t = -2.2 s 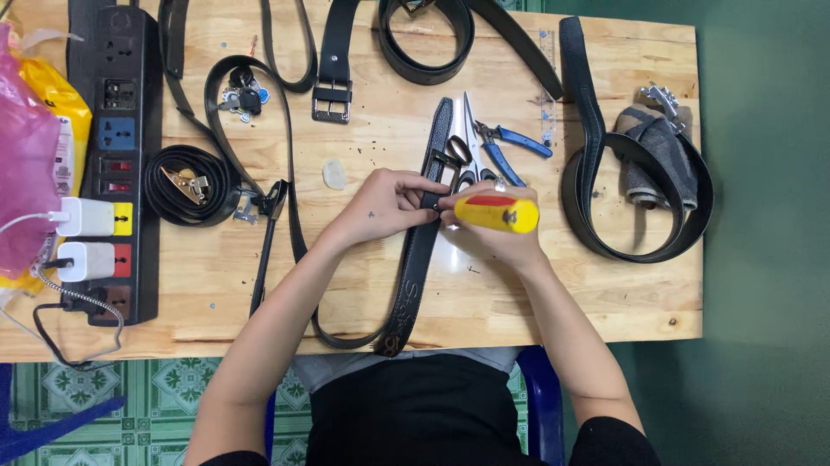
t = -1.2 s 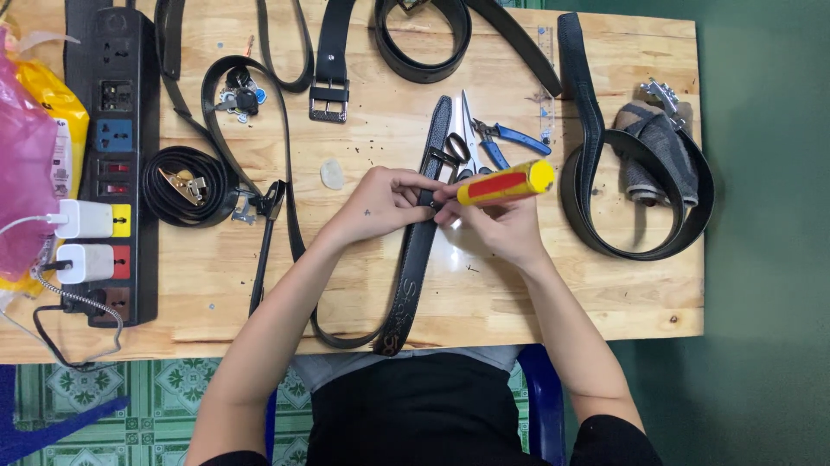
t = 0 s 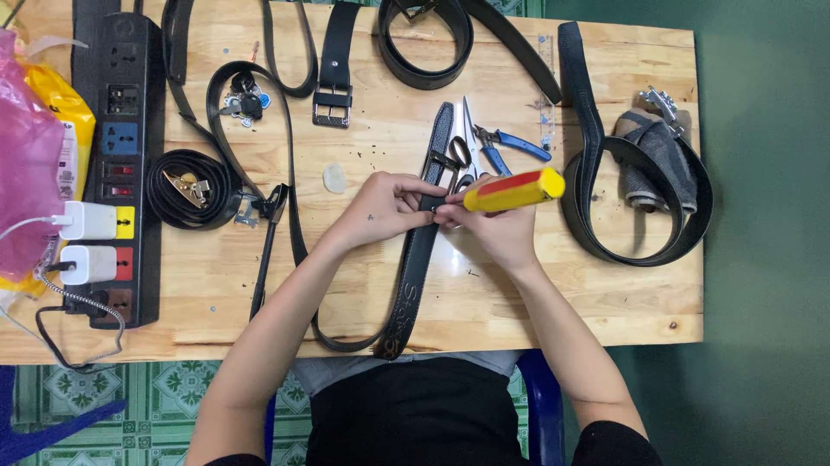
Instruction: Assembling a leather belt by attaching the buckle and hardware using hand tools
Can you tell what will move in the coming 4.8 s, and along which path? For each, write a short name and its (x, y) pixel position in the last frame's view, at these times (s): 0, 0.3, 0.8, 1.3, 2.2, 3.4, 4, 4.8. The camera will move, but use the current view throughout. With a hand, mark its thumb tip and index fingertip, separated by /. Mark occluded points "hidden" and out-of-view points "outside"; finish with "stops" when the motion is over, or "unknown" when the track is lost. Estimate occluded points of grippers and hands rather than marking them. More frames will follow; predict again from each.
yellow and red screwdriver: (498, 194) (486, 189) (499, 202) (486, 179) (491, 208) (494, 187) (484, 205) (479, 198)

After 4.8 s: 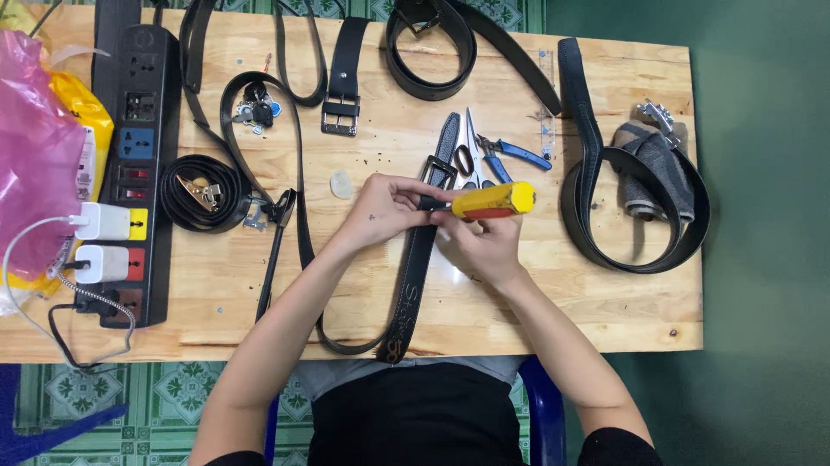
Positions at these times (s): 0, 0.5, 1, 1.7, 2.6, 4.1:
yellow and red screwdriver: (482, 203) (487, 216) (493, 205) (527, 129) (517, 139) (542, 133)
left hand: (438, 219)/(443, 190) (436, 217)/(438, 187) (440, 219)/(440, 189) (445, 212)/(446, 187) (440, 194)/(434, 148) (437, 217)/(458, 179)
right hand: (435, 208)/(440, 200) (437, 213)/(447, 211) (440, 207)/(440, 207) (523, 165)/(513, 167) (523, 160)/(531, 165) (470, 191)/(465, 161)

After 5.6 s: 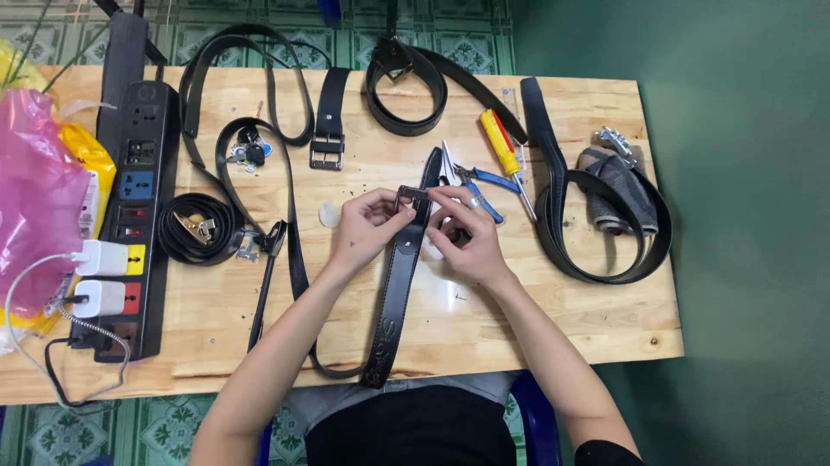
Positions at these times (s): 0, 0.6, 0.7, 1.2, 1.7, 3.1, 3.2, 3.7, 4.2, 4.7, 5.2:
black belt with embossed lettering: (398, 290) (392, 290) (394, 288) (396, 292) (400, 294) (419, 291) (417, 291) (406, 290) (410, 297) stops
left hand: (414, 212)/(411, 198) (404, 203)/(394, 195) (404, 202)/(394, 194) (407, 205)/(397, 198) (412, 215)/(402, 205) (404, 207)/(396, 199) (405, 207)/(397, 199) (404, 207)/(394, 197) (418, 224)/(409, 209) (415, 218)/(408, 188) (412, 215)/(409, 197)
right hand: (430, 227)/(430, 190) (411, 243)/(406, 214) (412, 245)/(407, 217) (413, 240)/(409, 218) (415, 240)/(431, 213) (405, 243)/(389, 252) (405, 242)/(389, 249) (408, 237)/(402, 231) (428, 221)/(426, 220) (420, 231)/(428, 209) (425, 227)/(440, 198)

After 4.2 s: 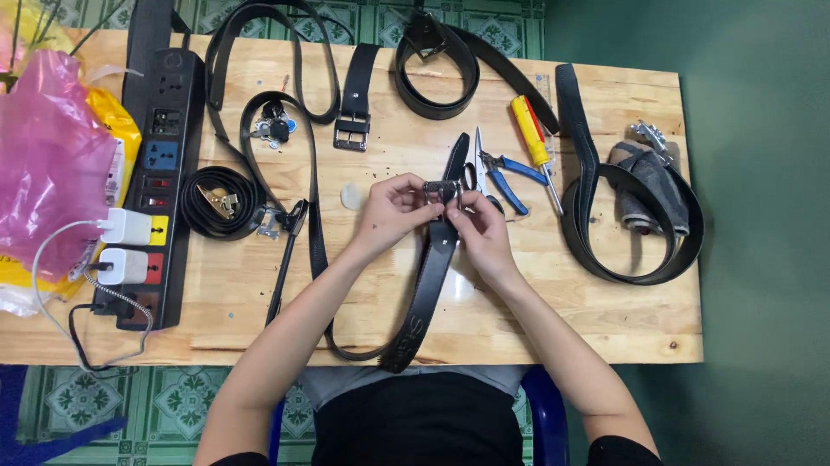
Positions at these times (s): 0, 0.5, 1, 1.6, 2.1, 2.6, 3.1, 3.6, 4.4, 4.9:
left hand: (443, 210)/(435, 194) (442, 204)/(436, 173) (438, 201)/(436, 182) (442, 201)/(442, 178) (442, 206)/(440, 179) (441, 205)/(439, 180) (443, 204)/(443, 179) (440, 202)/(435, 178) stops
right hand: (453, 208)/(451, 207) (445, 218)/(454, 196) (450, 214)/(467, 185) (442, 221)/(466, 180) (450, 214)/(466, 185) (456, 213)/(471, 178) (442, 222)/(463, 179) (456, 214)/(473, 177) stops

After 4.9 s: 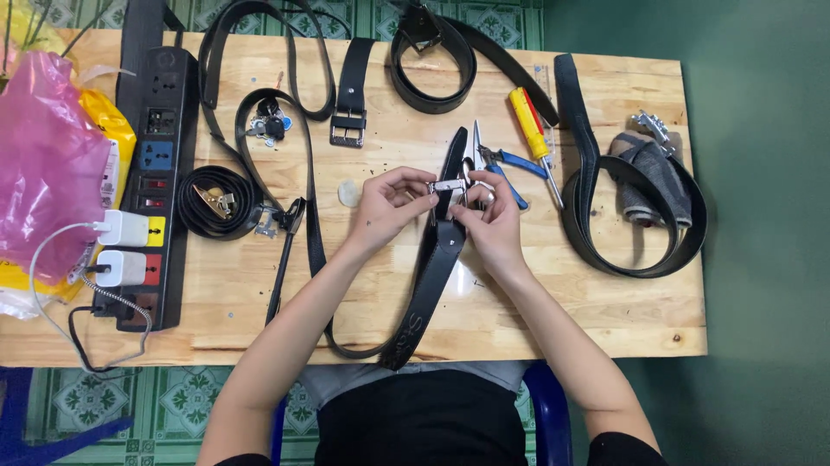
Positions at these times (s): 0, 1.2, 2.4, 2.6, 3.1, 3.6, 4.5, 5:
black belt with embossed lettering: (433, 282) (432, 279) (426, 277) (425, 277) (428, 274) (422, 305) stops
black belt with double-prong buckle: (351, 87) (351, 87) (351, 87) (361, 84) (398, 210) (437, 283) (419, 295) (405, 307)
left hand: (438, 200)/(433, 173) (437, 198)/(433, 172) (361, 150)/(360, 135) (384, 162)/(366, 143) (407, 338)/(402, 334) outside (302, 286)/(277, 269) (313, 238)/(288, 216)
right hand: (455, 207)/(472, 175) (452, 208)/(472, 179) (458, 211)/(468, 175) (462, 213)/(472, 175) (452, 225)/(452, 196) (429, 269)/(415, 250) (413, 328)/(409, 292) (417, 343)/(401, 312)

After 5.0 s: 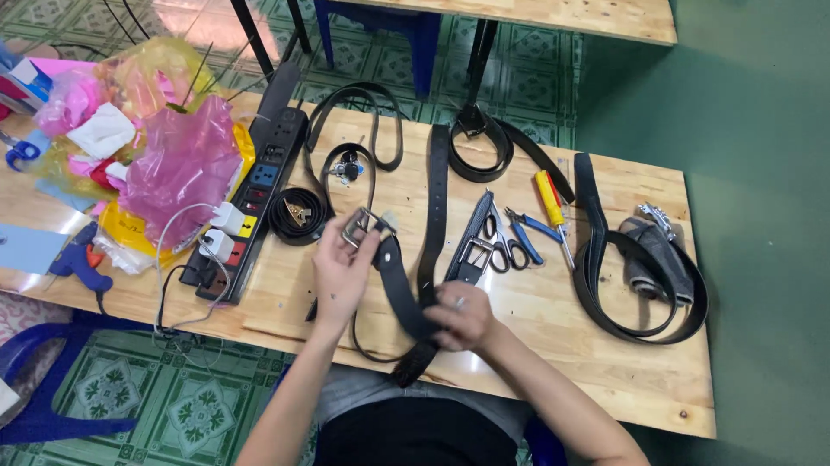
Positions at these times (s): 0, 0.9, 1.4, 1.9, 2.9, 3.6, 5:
black belt with double-prong buckle: (429, 308) (427, 266) (425, 269) (426, 265) (428, 271) (432, 282) (426, 271)
left hand: (374, 232)/(359, 214) (471, 217)/(470, 206) (457, 214)/(461, 206) (463, 236)/(466, 210) (460, 234)/(463, 220) (466, 245)/(471, 240) (467, 252)/(471, 243)
right hand: (435, 338)/(425, 312) (475, 257)/(500, 212) (451, 254)/(475, 213) (455, 252)/(482, 217) (490, 237)/(500, 224) (490, 236)/(491, 230) (504, 229)/(506, 228)

